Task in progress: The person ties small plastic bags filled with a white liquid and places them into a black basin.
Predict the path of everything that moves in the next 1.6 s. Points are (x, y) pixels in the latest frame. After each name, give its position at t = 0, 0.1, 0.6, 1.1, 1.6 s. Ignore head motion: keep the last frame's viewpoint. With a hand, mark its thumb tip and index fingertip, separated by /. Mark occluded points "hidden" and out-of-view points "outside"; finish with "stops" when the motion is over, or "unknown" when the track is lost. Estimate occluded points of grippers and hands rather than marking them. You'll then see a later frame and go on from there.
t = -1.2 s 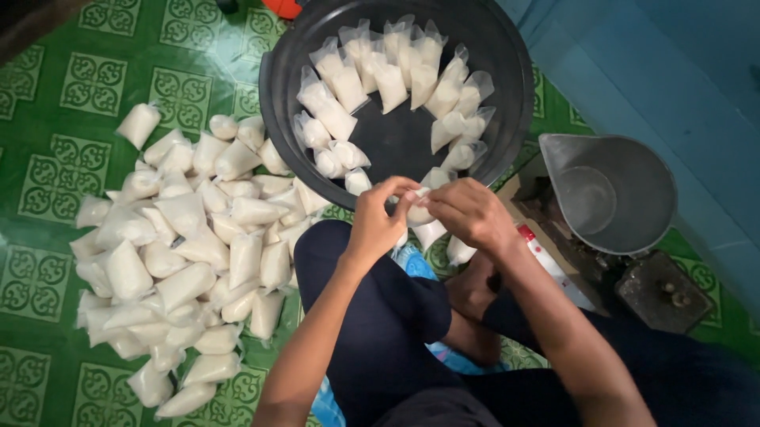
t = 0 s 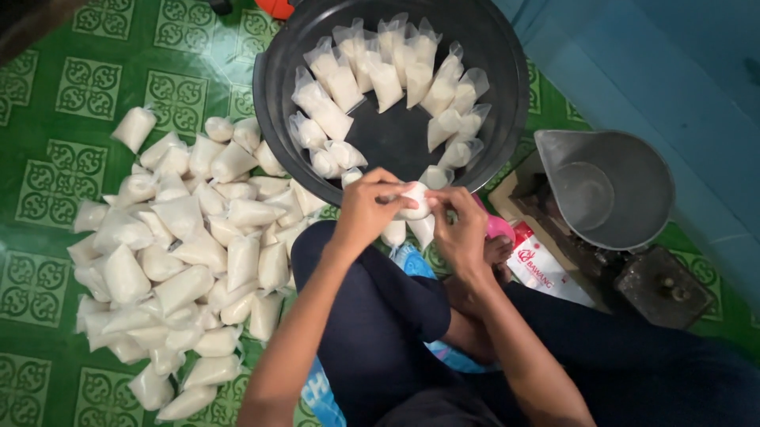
left hand: (420, 202)/(414, 183) (415, 197)/(414, 188) (404, 183)/(405, 195) (403, 185)/(398, 195) (412, 195)/(401, 191)
right hand: (424, 198)/(426, 195) (416, 200)/(426, 197) (429, 202)/(428, 208) (425, 202)/(430, 204) (412, 192)/(431, 178)

